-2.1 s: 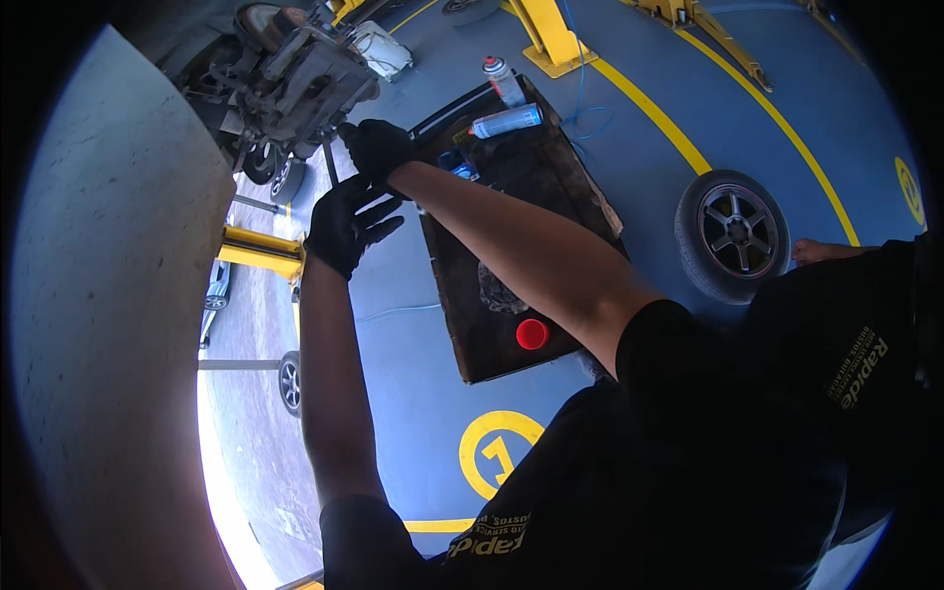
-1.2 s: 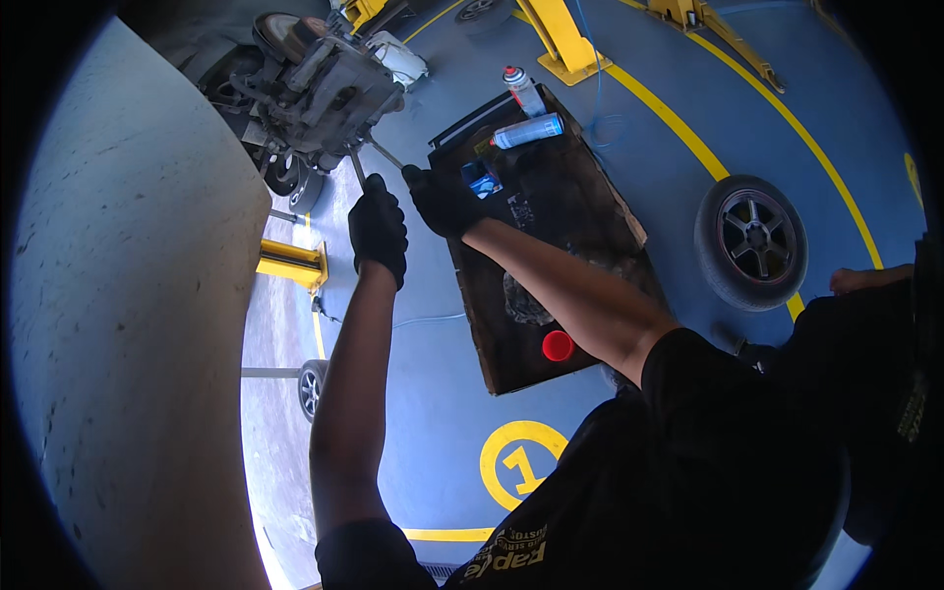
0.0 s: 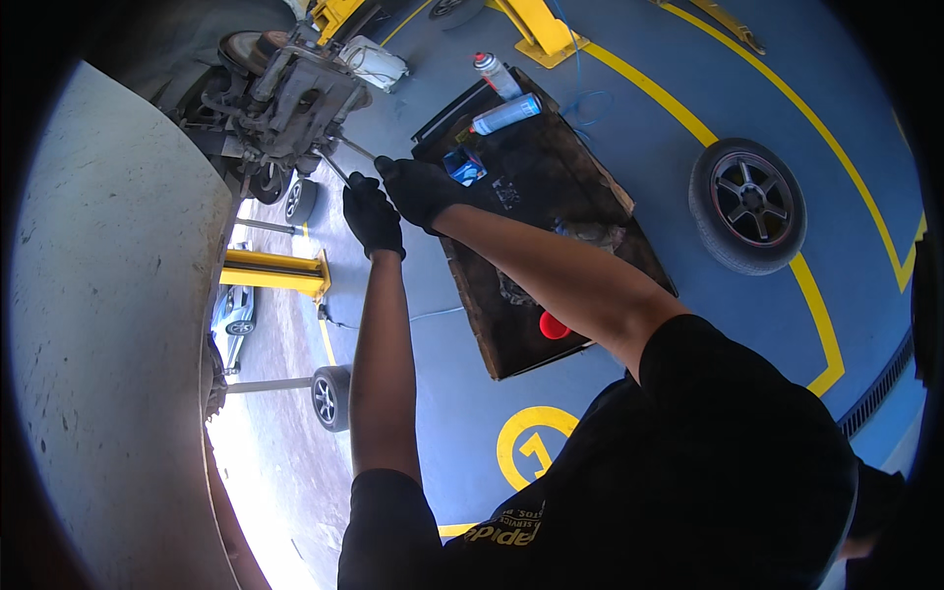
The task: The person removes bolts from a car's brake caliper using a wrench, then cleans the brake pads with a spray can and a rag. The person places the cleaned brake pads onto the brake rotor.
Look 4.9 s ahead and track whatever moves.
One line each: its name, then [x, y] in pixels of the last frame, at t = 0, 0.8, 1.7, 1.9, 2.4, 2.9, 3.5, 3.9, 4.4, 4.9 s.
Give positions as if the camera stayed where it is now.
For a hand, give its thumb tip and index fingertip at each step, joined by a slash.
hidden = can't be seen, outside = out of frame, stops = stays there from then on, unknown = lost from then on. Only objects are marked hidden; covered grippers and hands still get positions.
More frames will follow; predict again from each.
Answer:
smaller silver combination wrench: [335, 168] [315, 169] [335, 161] [334, 159] [331, 166] [496, 343] [488, 375] hidden hidden hidden
larger silver combination wrench: [358, 149] [375, 142] [363, 144] [358, 143] [358, 146] [573, 161] [604, 127] [597, 173] [571, 238] [521, 313]
black rolling tool cart: [534, 224] [534, 224] [534, 224] [534, 224] [534, 224] [546, 235] [545, 238] [550, 227] [525, 246] [509, 264]
left hand: [356, 179]/[371, 185] [334, 191]/[350, 204] [359, 169]/[381, 182] [351, 170]/[373, 188] [348, 180]/[362, 198] [510, 358]/[504, 362] [506, 373]/[499, 369] [470, 341]/[470, 337] [408, 339]/[410, 336] [364, 316]/[369, 313]
right hand: [379, 172]/[390, 185] [402, 159]/[392, 154] [386, 174]/[381, 169] [382, 175]/[380, 169] [392, 174]/[391, 169] [593, 161]/[592, 148] [618, 151]/[614, 140] [613, 191]/[614, 177] [588, 261]/[591, 239] [533, 343]/[539, 334]

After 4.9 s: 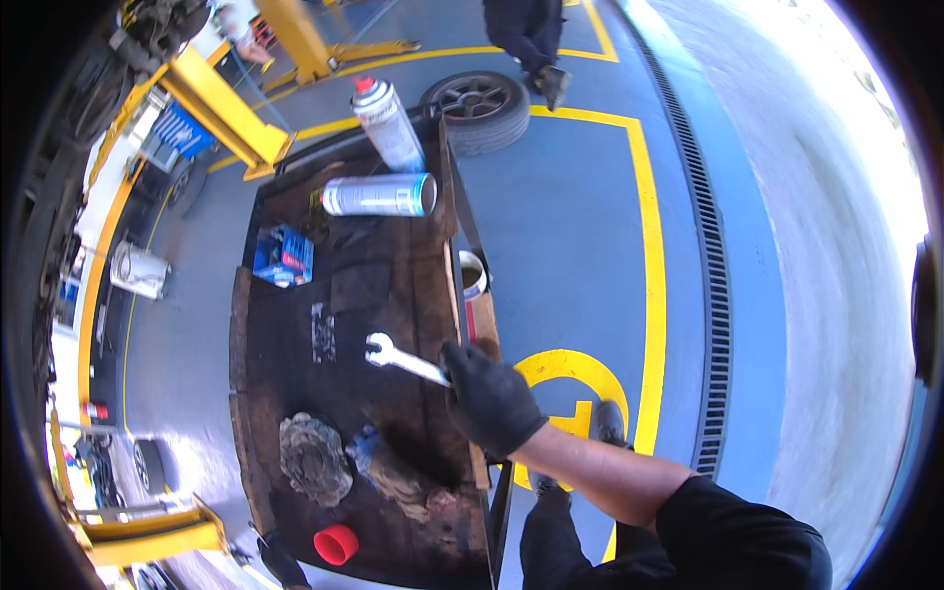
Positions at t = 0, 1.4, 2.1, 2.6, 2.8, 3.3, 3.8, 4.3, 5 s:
smaller silver combination wrench: hidden [270, 542] [241, 502] [292, 529] [321, 497] [335, 518] stops
larger silver combination wrench: [413, 364] [663, 379] [664, 490] outside [415, 545] [352, 514] stops
black rolling tool cart: [358, 361] [408, 434] [394, 455] [391, 448] stops
dark sandpaper sheet: hidden [455, 523] [455, 523] [455, 523] [455, 523] [413, 531] [375, 535] [343, 537] [347, 583]
left hand: [271, 537]/[273, 531] [282, 545]/[273, 536] [249, 503]/[245, 492] [304, 528]/[302, 518] [331, 496]/[322, 482] [232, 520]/[233, 510] unknown
right hand: [455, 382]/[452, 363] [664, 393]/[664, 384] [653, 493]/[650, 483] outside [421, 563]/[430, 553] [459, 452]/[472, 433] [467, 463]/[467, 446] [347, 541]/[341, 533] [360, 588]/[349, 582]

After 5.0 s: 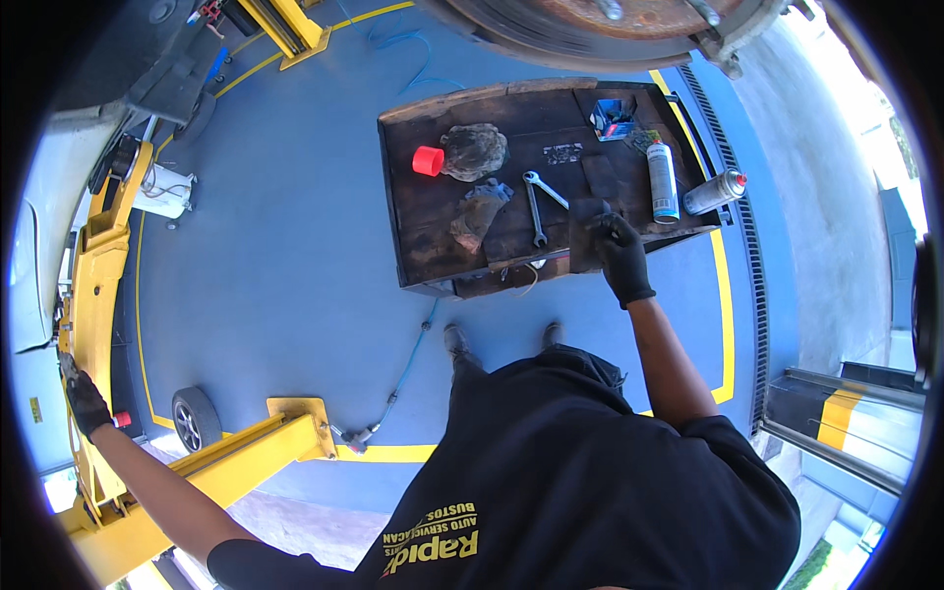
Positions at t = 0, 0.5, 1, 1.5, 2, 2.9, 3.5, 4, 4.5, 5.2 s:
worn brake pad: [68, 366] [496, 217] [584, 188] hidden hidden hidden hidden hidden hidden hidden
worn brake pad: [68, 366] [496, 217] [579, 211] [551, 227] [564, 215] [571, 198] hidden hidden hidden hidden
dark sandpaper sheet: [587, 236] [648, 233] [638, 206] [620, 201] [632, 201] [601, 210] [606, 185] [580, 199] [564, 211] [557, 205]
left hand: [71, 373]/[59, 356] [485, 229]/[484, 217] [588, 205]/[582, 193] [537, 186]/[554, 194] [555, 187]/[565, 197] [568, 204]/[573, 203] [577, 221]/[572, 217] [550, 213]/[540, 199] [544, 202]/[528, 189] [538, 193]/[525, 176]
right hand: [599, 239]/[590, 230] [646, 226]/[644, 217] [638, 194]/[642, 182] [573, 195]/[569, 190] [581, 203]/[577, 200] [580, 195]/[574, 191] [582, 169]/[574, 166] [577, 178]/[572, 169] [570, 174]/[567, 166] [564, 156]/[561, 148]

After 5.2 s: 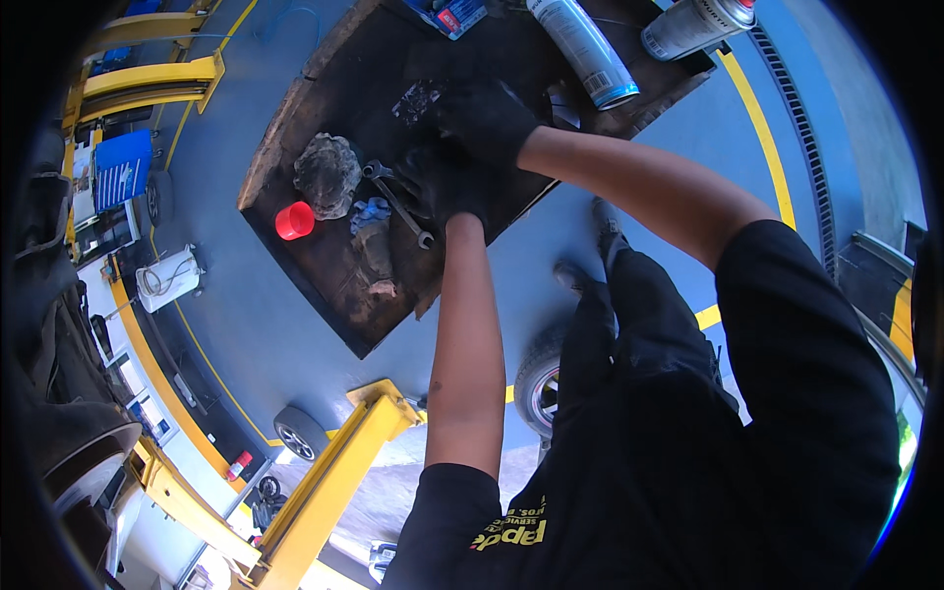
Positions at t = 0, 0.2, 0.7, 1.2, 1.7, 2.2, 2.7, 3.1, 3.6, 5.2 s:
dark sandpaper sheet: [479, 165] [478, 160] [478, 159] [467, 141] [452, 134] [452, 138] hidden hidden hidden hidden
left hand: [456, 152]/[429, 139] [458, 149]/[422, 144] [459, 171]/[431, 151] [449, 137]/[418, 123] [457, 130]/[414, 96] [443, 133]/[412, 95] [430, 134]/[405, 104] [441, 143]/[405, 110] [436, 138]/[394, 108] [539, 139]/[528, 123]
right hand: [442, 110]/[433, 100] [445, 109]/[439, 98] [449, 100]/[439, 85] [436, 90]/[426, 81] [441, 82]/[422, 71] [434, 86]/[435, 84] [409, 105]/[399, 101] [422, 102]/[414, 101] [414, 104]/[414, 100] [544, 103]/[541, 94]

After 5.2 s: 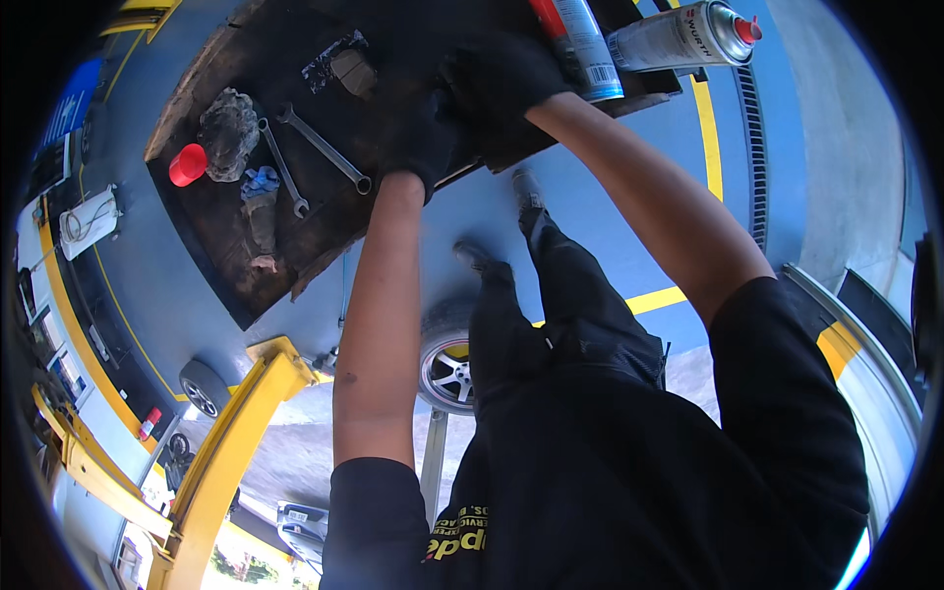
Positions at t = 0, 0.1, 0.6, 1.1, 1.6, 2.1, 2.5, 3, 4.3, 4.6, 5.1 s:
worn brake pad: hidden [451, 66] [446, 70] [446, 69] [442, 62] [450, 70] [452, 76] [444, 62] [427, 111] [411, 112] [395, 147]
left hand: [450, 114]/[445, 94] [447, 113]/[441, 94] [438, 114]/[434, 97] [431, 113]/[428, 101] [436, 110]/[430, 93] [466, 106]/[455, 93] [464, 99]/[447, 92] [448, 108]/[438, 98] [447, 130]/[438, 115] [438, 158]/[440, 157] [403, 173]/[418, 167]
right hand: [465, 78]/[466, 66] [464, 72]/[465, 58] [443, 73]/[434, 59] [438, 66]/[438, 58] [444, 60]/[441, 57] [463, 57]/[466, 48] [439, 55]/[434, 43] [438, 63]/[442, 57] [447, 66]/[432, 61] [422, 94]/[416, 84] [460, 83]/[444, 73]

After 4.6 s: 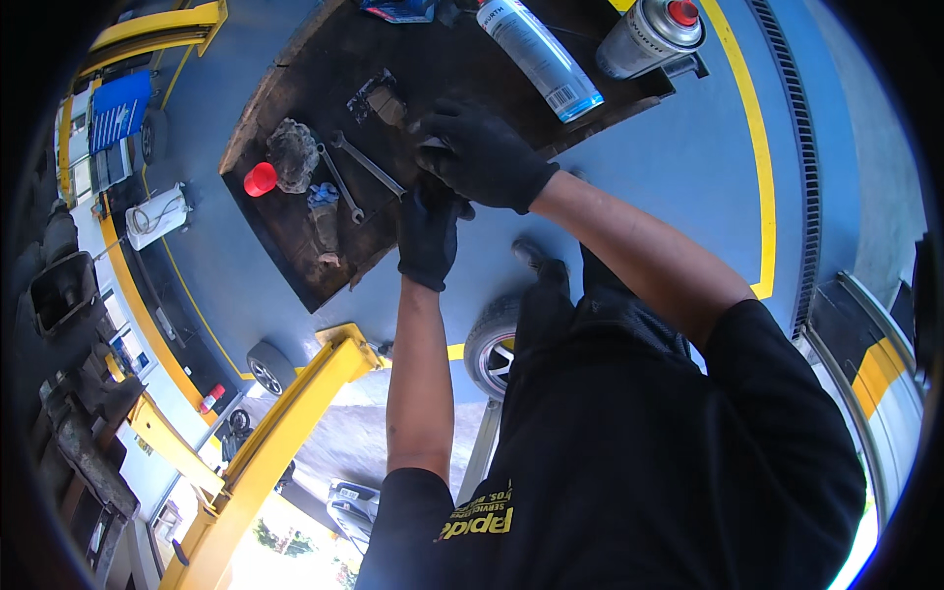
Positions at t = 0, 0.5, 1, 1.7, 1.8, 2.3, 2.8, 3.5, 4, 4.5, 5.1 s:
worn brake pad: [432, 147] [420, 177] [436, 135] [442, 135] [437, 131] [432, 100] [434, 126] [434, 111] [432, 118] [424, 126] [424, 126]
dark sandpaper sheet: hidden [497, 156] [453, 166] [457, 149] [463, 146] [458, 148] [461, 160] [471, 155] [471, 155] hidden hidden
left hand: [455, 184]/[461, 181] [427, 197]/[441, 191] [425, 158]/[431, 138] [439, 163]/[434, 142] [436, 164]/[432, 142] [395, 130]/[422, 111] [425, 138]/[441, 121] [455, 150]/[451, 129] [429, 128]/[437, 116] [411, 103]/[382, 104] [406, 97]/[392, 106]
right hand: [437, 133]/[434, 124] [464, 123]/[451, 115] [443, 135]/[434, 119] [443, 123]/[437, 107] [443, 127]/[438, 116] [441, 94]/[443, 78] [445, 114]/[439, 99] [443, 116]/[436, 99] [459, 119]/[437, 98] [364, 85]/[361, 73] [364, 103]/[348, 107]

